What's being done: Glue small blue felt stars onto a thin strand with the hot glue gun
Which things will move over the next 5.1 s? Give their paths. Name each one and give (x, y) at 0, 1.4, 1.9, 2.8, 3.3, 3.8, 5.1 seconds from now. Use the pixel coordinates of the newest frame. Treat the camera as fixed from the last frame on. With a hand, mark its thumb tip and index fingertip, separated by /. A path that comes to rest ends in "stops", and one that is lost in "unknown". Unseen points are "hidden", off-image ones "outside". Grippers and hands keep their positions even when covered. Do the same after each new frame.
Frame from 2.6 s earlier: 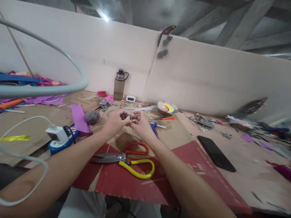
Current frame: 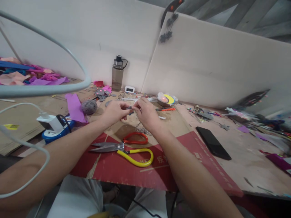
blue hot glue gun: (152, 116) (152, 116) (152, 116) (154, 101) (146, 104) (144, 105) (141, 109)
small blue felt star: (131, 110) (120, 94) (121, 95) (123, 103) stops
thin grey yarn strand: (141, 128) (131, 125) (130, 125) (128, 126) stops
left hand: (133, 111)/(132, 113) (122, 96)/(120, 96) (122, 95)/(121, 96) (124, 102)/(122, 103) (126, 104)/(124, 106) stops

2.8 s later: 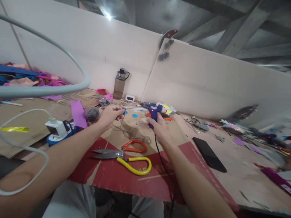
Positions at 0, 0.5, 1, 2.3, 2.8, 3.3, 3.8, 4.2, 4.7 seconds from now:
blue hot glue gun: (153, 111) (146, 113) (144, 114) (142, 118) (153, 116) (155, 120) (157, 126) stops
thin grey yarn strand: (128, 134) (128, 132) (127, 132) (128, 133) (128, 132) (128, 132) (133, 131) (138, 134) (138, 137)
right hand: (149, 117)/(148, 114) (144, 121)/(142, 115) (143, 122)/(142, 115) (142, 125)/(140, 119) (149, 120)/(150, 120) (142, 119)/(146, 117) (127, 114)/(132, 113) (133, 116)/(133, 116) (132, 120)/(135, 113)

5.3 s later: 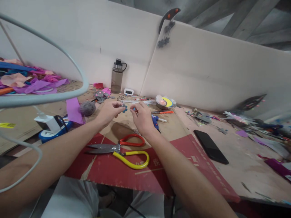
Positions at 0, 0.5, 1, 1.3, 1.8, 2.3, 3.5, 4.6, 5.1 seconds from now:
small blue felt star: (125, 108) (127, 110) (130, 111) (131, 111) (130, 114) (128, 112) (131, 110) (130, 113) (129, 117)
left hand: (126, 108)/(124, 109) (129, 111)/(127, 110) (131, 113)/(130, 113) (133, 114)/(131, 115) (132, 113)/(129, 116) (129, 111)/(128, 112) (133, 112)/(132, 112) (129, 112)/(130, 113) (131, 113)/(130, 115)
right hand: (132, 109)/(130, 110) (132, 107)/(131, 110) (132, 106)/(132, 113) (131, 106)/(132, 113) (129, 107)/(132, 116) (132, 111)/(132, 110) (133, 109)/(133, 113) (132, 110)/(132, 112) (130, 112)/(131, 114)

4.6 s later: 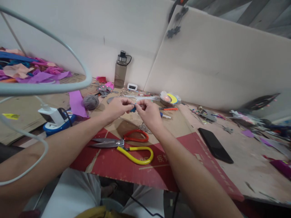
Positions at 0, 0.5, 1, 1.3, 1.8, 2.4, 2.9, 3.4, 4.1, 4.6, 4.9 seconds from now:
blue hot glue gun: (161, 114) (161, 114) (161, 114) (161, 114) (161, 114) (161, 114) (161, 114) (161, 114) (157, 92) (147, 97) (145, 98)
small blue felt star: (134, 108) (133, 112) (130, 105) (131, 105) (133, 106) (131, 105) (125, 98) (122, 95) (123, 94) (125, 94) (126, 95)
thin grey yarn strand: (144, 127) (145, 128) (142, 126) (143, 126) (143, 126) (143, 125) (129, 118) (129, 122) (134, 121) (129, 121) (129, 121)
left hand: (134, 107)/(134, 108) (135, 108)/(134, 110) (131, 102)/(130, 103) (134, 103)/(131, 103) (135, 104)/(132, 104) (132, 102)/(129, 103) (125, 96)/(122, 96) (122, 92)/(119, 93) (122, 92)/(119, 93) (123, 93)/(121, 93) (124, 93)/(121, 94)
right hand: (136, 105)/(136, 107) (135, 106)/(135, 109) (134, 106)/(135, 109) (135, 104)/(137, 110) (136, 104)/(137, 104) (136, 103)/(135, 106) (131, 112)/(128, 116) (159, 111)/(162, 113) (151, 103)/(152, 98) (142, 108)/(141, 103) (141, 109)/(139, 104)

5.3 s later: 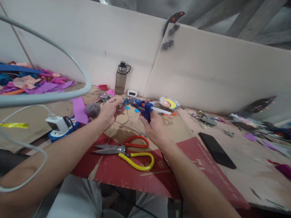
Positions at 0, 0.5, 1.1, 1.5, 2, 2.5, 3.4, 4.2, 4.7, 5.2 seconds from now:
blue hot glue gun: (144, 107) (144, 107) (144, 107) (144, 107) (149, 104) (148, 106) (152, 112) (157, 121) stops
small blue felt star: (126, 102) (126, 102) (126, 101) (126, 101) (125, 101) (126, 101) (127, 103) (129, 104) (131, 105) (132, 106)
thin grey yarn strand: (130, 128) (130, 128) (130, 128) (130, 127) (132, 127) (134, 127) (136, 128) (133, 127) (136, 128) (138, 128)
left hand: (125, 101)/(121, 101) (125, 101)/(121, 101) (125, 100)/(121, 101) (125, 100)/(121, 101) (122, 100)/(119, 100) (123, 100)/(122, 100) (126, 102)/(123, 102) (128, 103)/(126, 104) (130, 104)/(127, 104) (132, 105)/(130, 105)
right hand: (141, 116)/(140, 110) (142, 116)/(140, 110) (142, 115)/(140, 110) (141, 116)/(139, 110) (145, 112)/(146, 110) (143, 113)/(143, 111) (149, 116)/(149, 117) (130, 107)/(133, 107) (134, 105)/(135, 109) (135, 105)/(135, 104)

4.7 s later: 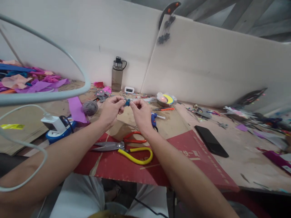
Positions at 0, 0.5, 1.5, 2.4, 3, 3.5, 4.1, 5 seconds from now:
small blue felt star: (128, 102) (129, 103) (131, 109) (133, 109) (132, 110) (132, 109) (128, 106) (109, 94)
thin grey yarn strand: (134, 124) (137, 124) (141, 128) (143, 127) (144, 128) (142, 126) (142, 127) (148, 123)
left hand: (127, 101)/(125, 101) (129, 102)/(127, 102) (132, 107)/(132, 108) (133, 107)/(133, 108) (134, 109)/(132, 110) (132, 107)/(131, 107) (128, 104)/(126, 105) (108, 93)/(107, 93)
right hand: (131, 102)/(132, 105) (132, 102)/(132, 101) (133, 108)/(133, 110) (136, 108)/(136, 110) (135, 109)/(135, 111) (134, 107)/(134, 108) (131, 109)/(132, 108) (147, 102)/(146, 107)

